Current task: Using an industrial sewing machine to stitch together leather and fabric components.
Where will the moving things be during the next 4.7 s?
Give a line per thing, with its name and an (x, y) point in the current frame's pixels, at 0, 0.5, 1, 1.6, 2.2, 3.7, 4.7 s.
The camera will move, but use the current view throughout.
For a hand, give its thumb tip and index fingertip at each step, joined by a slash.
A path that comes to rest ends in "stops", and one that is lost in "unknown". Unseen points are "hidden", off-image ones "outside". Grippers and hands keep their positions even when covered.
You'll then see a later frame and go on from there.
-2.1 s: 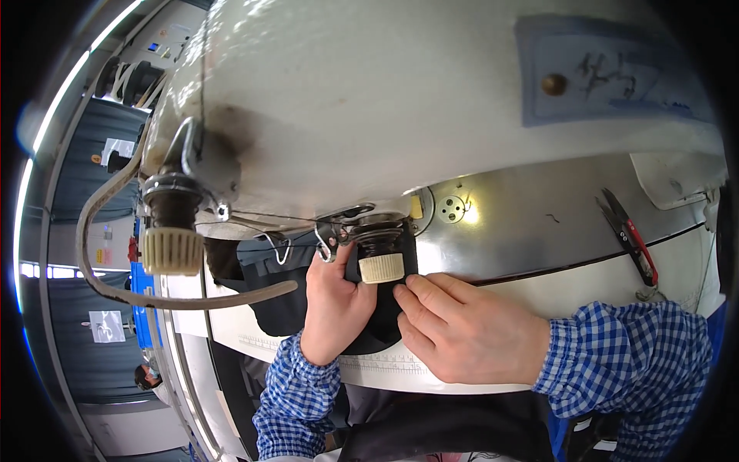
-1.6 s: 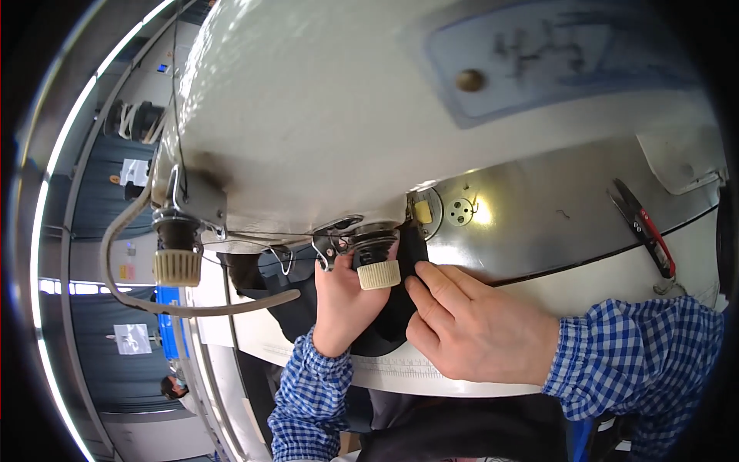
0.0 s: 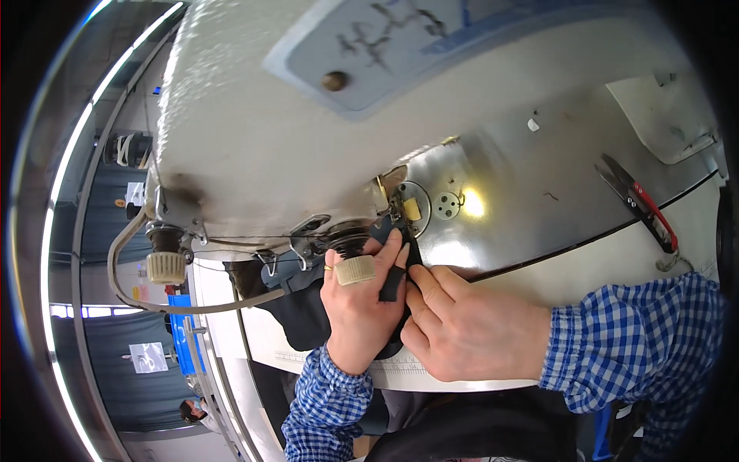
dark leather and fabric piece with brown fur lining: (298, 295) (316, 270) (322, 271) (328, 262) (335, 256) (312, 244) (326, 265)
left hand: (396, 256)/(398, 235) (424, 273)/(418, 238) (429, 255)/(417, 229) (409, 321)/(419, 298) (421, 320)/(433, 291) (407, 265)/(417, 237) (416, 289)/(427, 261)
right hand: (433, 332)/(433, 308) (460, 329)/(450, 306) (464, 319)/(451, 298) (470, 347)/(449, 333) (487, 343)/(457, 327) (412, 341)/(394, 334) (458, 359)/(439, 341)

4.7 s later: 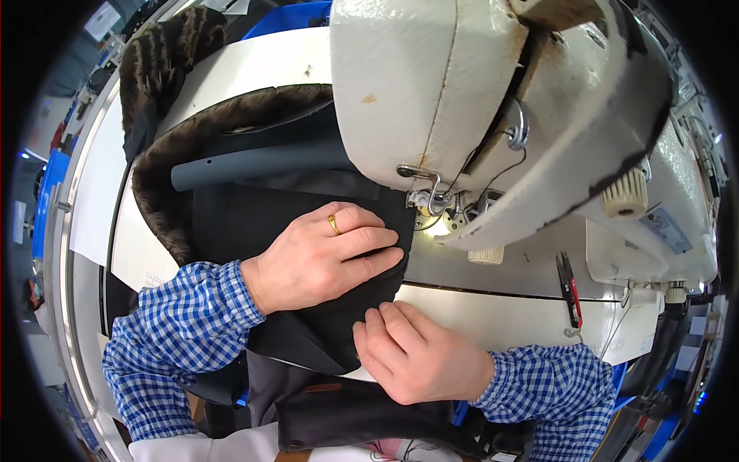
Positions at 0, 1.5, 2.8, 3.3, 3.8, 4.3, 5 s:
dark leather and fabric piece with brown fur lining: (277, 199) (283, 142) (286, 200) (282, 223) (284, 243) (285, 242) (276, 236)
left hand: (361, 269)/(398, 250) (358, 237)/(387, 218) (367, 265)/(378, 241) (311, 340)/(333, 292) (337, 349)/(351, 325) (325, 344)/(372, 295) (326, 335)/(363, 297)
right hand: (382, 353)/(371, 331) (390, 333)/(380, 319) (374, 349)/(366, 331) (387, 382)/(366, 382) (366, 399)/(355, 384) (380, 398)/(387, 386) (392, 377)/(373, 359)

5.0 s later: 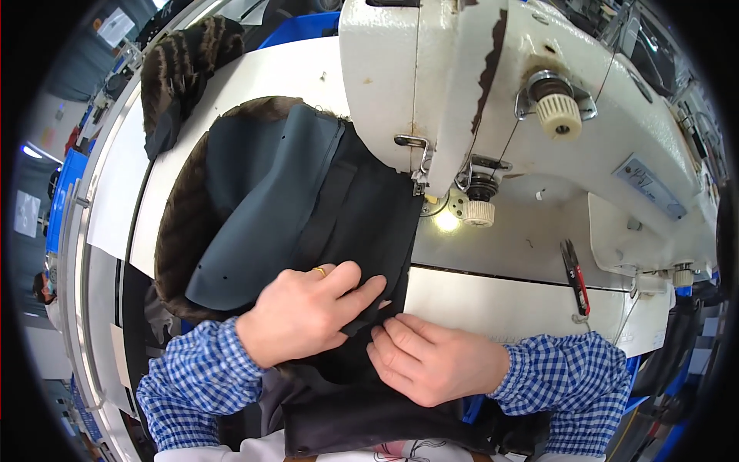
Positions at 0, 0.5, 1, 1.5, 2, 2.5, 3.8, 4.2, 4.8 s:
dark leather and fabric piece with brown fur lining: (294, 225) (298, 217) (291, 215) (290, 209) (292, 200) (289, 198) (296, 219) (298, 212) (298, 189)
left hand: (340, 321)/(376, 282) (343, 316)/(386, 276) (344, 308)/(397, 259) (360, 286)/(403, 245) (373, 263)/(405, 226) (379, 255)/(383, 239) (368, 291)/(400, 269) (376, 282)/(401, 255) (384, 252)/(407, 224)
right hand: (403, 363)/(384, 344) (401, 367)/(391, 343) (395, 349)/(393, 327) (396, 330)/(387, 309) (408, 306)/(396, 281) (403, 351)/(379, 336) (400, 361)/(391, 339) (408, 347)/(397, 322) (410, 322)/(401, 295)

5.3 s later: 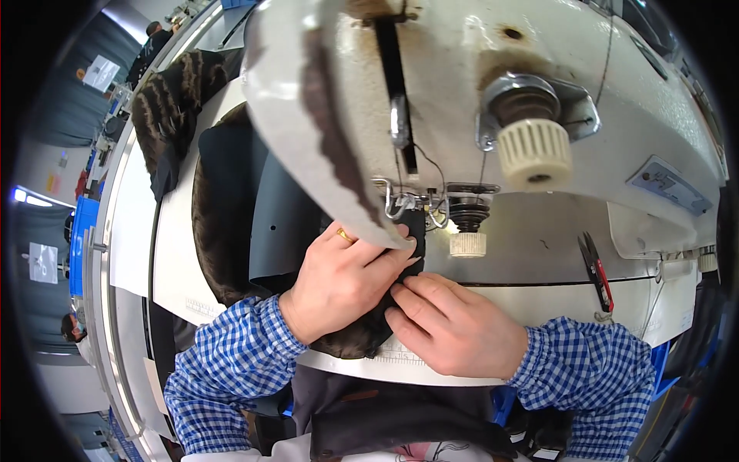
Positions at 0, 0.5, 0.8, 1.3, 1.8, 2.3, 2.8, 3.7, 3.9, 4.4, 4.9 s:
dark leather and fabric piece with brown fur lining: (294, 225) (300, 223) (308, 208) (303, 196) (283, 182) (295, 161) (265, 199) (292, 180) (289, 178) (294, 202) (295, 226)
left hand: (391, 268)/(405, 248) (398, 275)/(415, 250) (398, 265)/(412, 245) (402, 247)/(415, 227) (350, 247)/(357, 219) (329, 231)/(345, 223) (365, 242)/(396, 217) (388, 247)/(409, 227) (384, 244)/(406, 225) (385, 246)/(393, 229) (396, 260)/(395, 251)
right hand: (418, 338)/(408, 311) (423, 337)/(410, 309) (422, 329)/(409, 302) (425, 305)/(407, 285) (417, 314)/(403, 299) (394, 326)/(384, 298) (404, 338)/(407, 319) (425, 341)/(428, 325) (420, 341)/(427, 325) (411, 337)/(410, 312) (411, 337)/(412, 315)

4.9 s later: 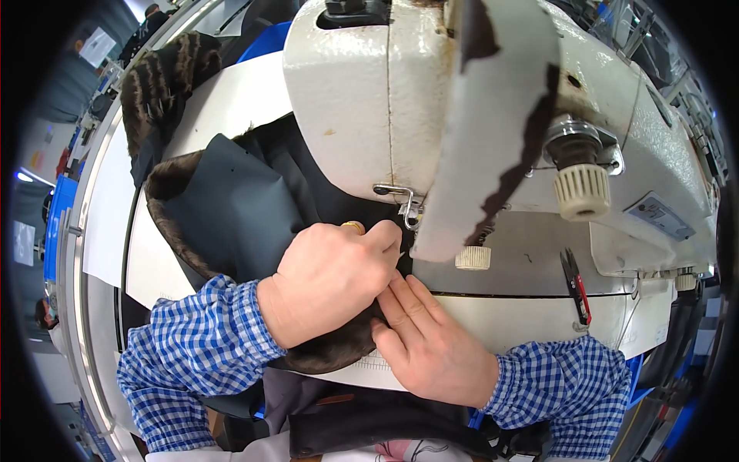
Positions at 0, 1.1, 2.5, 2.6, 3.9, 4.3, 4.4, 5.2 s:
dark leather and fabric piece with brown fur lining: (277, 225) (297, 240) (277, 270) (278, 269) (288, 256) (273, 247) (267, 252) (263, 243)
left hand: (377, 266)/(376, 257) (269, 302)/(281, 264) (350, 312)/(367, 280) (355, 309)/(372, 284) (361, 298)/(380, 276) (363, 287)/(382, 265) (364, 283)/(382, 262) (371, 273)/(382, 252)
right hand: (388, 343)/(390, 321) (355, 339)/(345, 307) (394, 345)/(382, 314) (388, 372)/(369, 341) (396, 352)/(382, 322) (390, 342)/(378, 310) (391, 339)/(380, 306) (393, 335)/(386, 300)

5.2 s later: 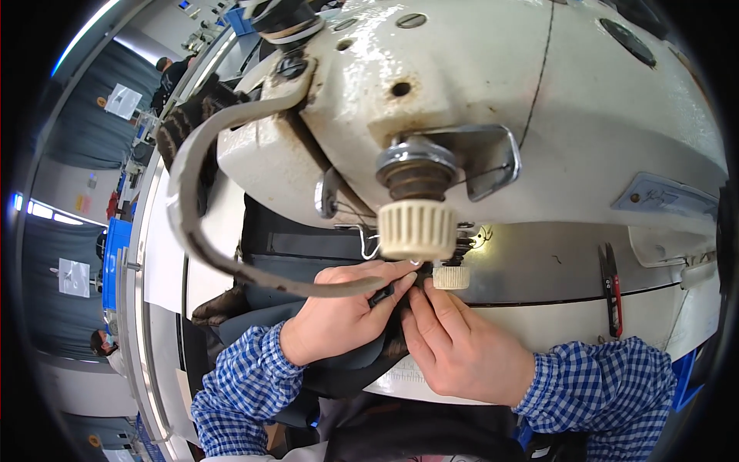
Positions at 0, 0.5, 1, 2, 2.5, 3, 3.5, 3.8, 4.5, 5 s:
dark leather and fabric piece with brown fur lining: (303, 268) (328, 349) (287, 293) (293, 268) (292, 267) (294, 269) (292, 271) (288, 274) (329, 270) (331, 270)
left hand: (406, 288)/(416, 267) (392, 284)/(401, 265) (401, 277)/(408, 264) (412, 270)/(419, 256) (395, 269)/(398, 263) (401, 267)/(409, 253) (400, 268)/(400, 263) (398, 282)/(410, 264) (421, 301)/(431, 253) (421, 302)/(431, 258)
right hand: (430, 346)/(422, 313) (412, 356)/(408, 328) (417, 353)/(412, 329) (435, 329)/(434, 306) (451, 306)/(450, 285) (446, 290)/(441, 265) (439, 330)/(431, 305) (435, 333)/(426, 306) (456, 327)/(445, 304) (461, 313)/(453, 298)

